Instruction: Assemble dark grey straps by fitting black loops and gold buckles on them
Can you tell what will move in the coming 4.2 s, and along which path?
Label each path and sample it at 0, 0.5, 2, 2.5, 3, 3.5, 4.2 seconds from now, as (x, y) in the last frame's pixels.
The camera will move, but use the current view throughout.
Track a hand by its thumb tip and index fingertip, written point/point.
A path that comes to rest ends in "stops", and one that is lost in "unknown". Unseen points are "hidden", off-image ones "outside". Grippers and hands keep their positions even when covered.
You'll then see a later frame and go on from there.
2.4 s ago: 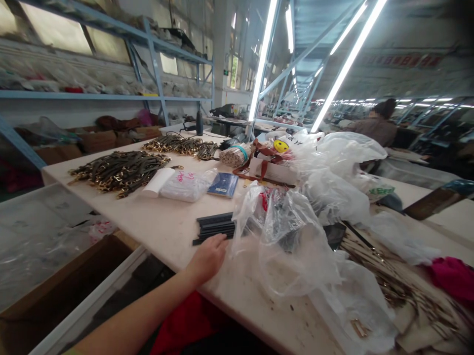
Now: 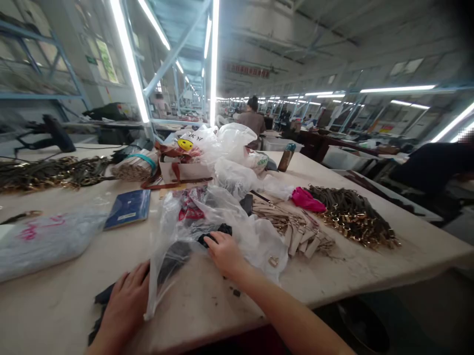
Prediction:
dark grey strap: hidden hidden hidden hidden (198, 313) (210, 313) (187, 305)
small black loop: hidden hidden hidden (224, 284) (222, 294) (230, 280) (217, 311)
left hand: (152, 289)/(157, 272) (149, 299)/(155, 285) unknown
right hand: (211, 248)/(204, 239) (236, 301)/(232, 296) (213, 303)/(213, 293) (222, 289)/(222, 281) (220, 295)/(219, 290) (229, 278)/(230, 281) (221, 303)/(216, 308)

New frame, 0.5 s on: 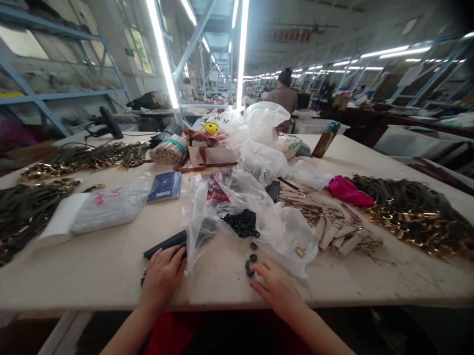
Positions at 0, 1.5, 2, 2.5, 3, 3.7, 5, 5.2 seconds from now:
dark grey strap: hidden hidden hidden (222, 281) (233, 283) (212, 272) (226, 294) (231, 291)
small black loop: hidden hidden (246, 262) (244, 270) (252, 259) (239, 283) (232, 289) hidden
right hand: (257, 279)/(253, 273) (235, 276)/(235, 267) (244, 266)/(244, 258) (242, 270)/(241, 266) (251, 257)/(252, 260) (242, 277)/(238, 281) (234, 290)/(232, 285) (237, 284)/(237, 280)

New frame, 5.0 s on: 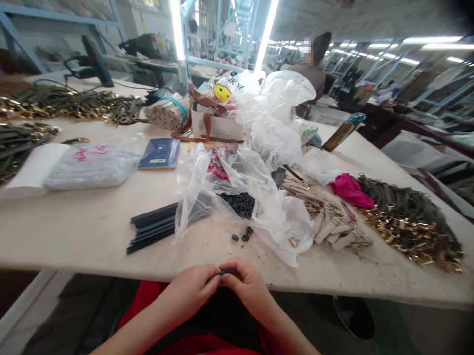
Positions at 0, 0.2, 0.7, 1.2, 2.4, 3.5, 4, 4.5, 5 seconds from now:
dark grey strap: (218, 275) (224, 273) (228, 265) (227, 252) (220, 265) (217, 272) (217, 269) (209, 262) (210, 255)
gold buckle: (293, 241) (293, 241) (274, 245) (249, 251) (222, 263) (219, 268) (220, 266) hidden hidden
small black loop: (235, 238) (235, 238) (235, 238) (235, 238) (235, 238) (235, 238) (235, 238) (232, 241) (229, 245)
left hand: (220, 277)/(219, 289) (225, 281)/(227, 268) (231, 269)/(227, 278) (237, 259)/(236, 261) (221, 270)/(223, 279) (223, 273)/(218, 282) (225, 273)/(214, 280) (215, 262)/(218, 263) (214, 254)/(215, 262)
right hand: (227, 273)/(226, 267) (231, 268)/(232, 263) (296, 240)/(292, 243) (253, 252)/(251, 258) (226, 261)/(225, 258) (228, 271)/(227, 273) (227, 273)/(226, 276) (240, 244)/(235, 241) (231, 245)/(230, 251)

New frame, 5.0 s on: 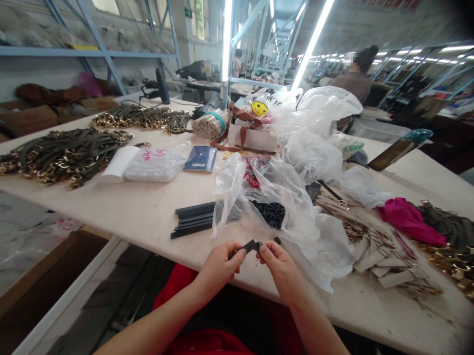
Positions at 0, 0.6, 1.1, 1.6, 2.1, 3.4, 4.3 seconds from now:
dark grey strap: (241, 251) (244, 259) (243, 268) (242, 269) (238, 268) (247, 279) (248, 257)
gold buckle: hidden hidden hidden hidden (261, 260) hidden (272, 265)
small black loop: (258, 247) (254, 255) (253, 264) (251, 266) (249, 267) (256, 279) (261, 261)
left hand: (245, 252)/(244, 260) (248, 260)/(247, 271) (248, 269)/(255, 269) (246, 272)/(247, 252) (247, 272)/(244, 269) (254, 282)/(248, 293) (253, 261)/(246, 266)
right hand: (261, 246)/(259, 252) (259, 252)/(255, 251) (258, 259)/(256, 260) (255, 265)/(250, 263) (254, 260)/(261, 268) (262, 278)/(254, 275) (270, 266)/(269, 248)

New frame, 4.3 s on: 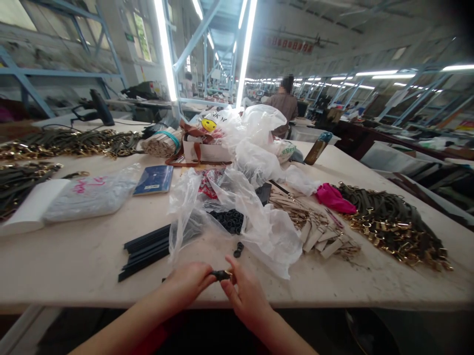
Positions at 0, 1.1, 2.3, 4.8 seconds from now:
dark grey strap: (211, 275) (187, 266) stops
dark grey strap: hidden (152, 238) (186, 319) hidden
gold buckle: (230, 275) (216, 260) stops
small black loop: (222, 275) (210, 261) stops
left hand: (214, 277)/(211, 286) (138, 257)/(140, 259) (202, 294)/(209, 287) unknown
right hand: (230, 277)/(228, 258) (209, 275)/(206, 268) (235, 259)/(235, 255) (269, 244)/(272, 244)

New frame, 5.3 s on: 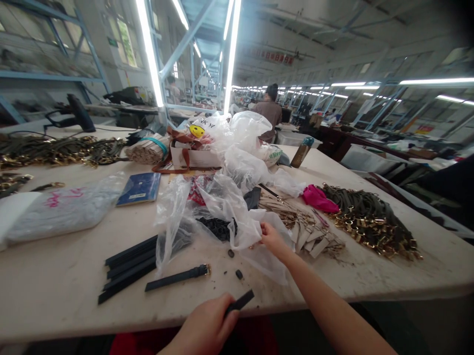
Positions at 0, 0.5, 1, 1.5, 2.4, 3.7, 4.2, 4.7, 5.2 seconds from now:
translucent plastic bag: (221, 217) (224, 219) (222, 218) (227, 226) stops
dark grey strap: (234, 307) (243, 279) (234, 290) (220, 278) (206, 291) (205, 302) (207, 306) (206, 304) (208, 310)
gold buckle: hidden hidden hidden (235, 272) (213, 282) (202, 305) (202, 309) (203, 311) (206, 313)
left hand: (237, 312)/(236, 320) (242, 285)/(243, 283) (236, 292)/(238, 299) (222, 281)/(222, 293) (208, 293)/(214, 299) (211, 307)/(206, 317) (211, 314)/(205, 323) (207, 314)/(205, 321) (211, 323)/(201, 332)
right hand: (256, 233)/(251, 227) (262, 251)/(259, 246) (262, 254)/(260, 250) (236, 273)/(233, 265) (219, 277)/(220, 272) (214, 293)/(213, 303) (216, 293)/(216, 304) (206, 303)/(205, 305) (208, 308)/(215, 311)

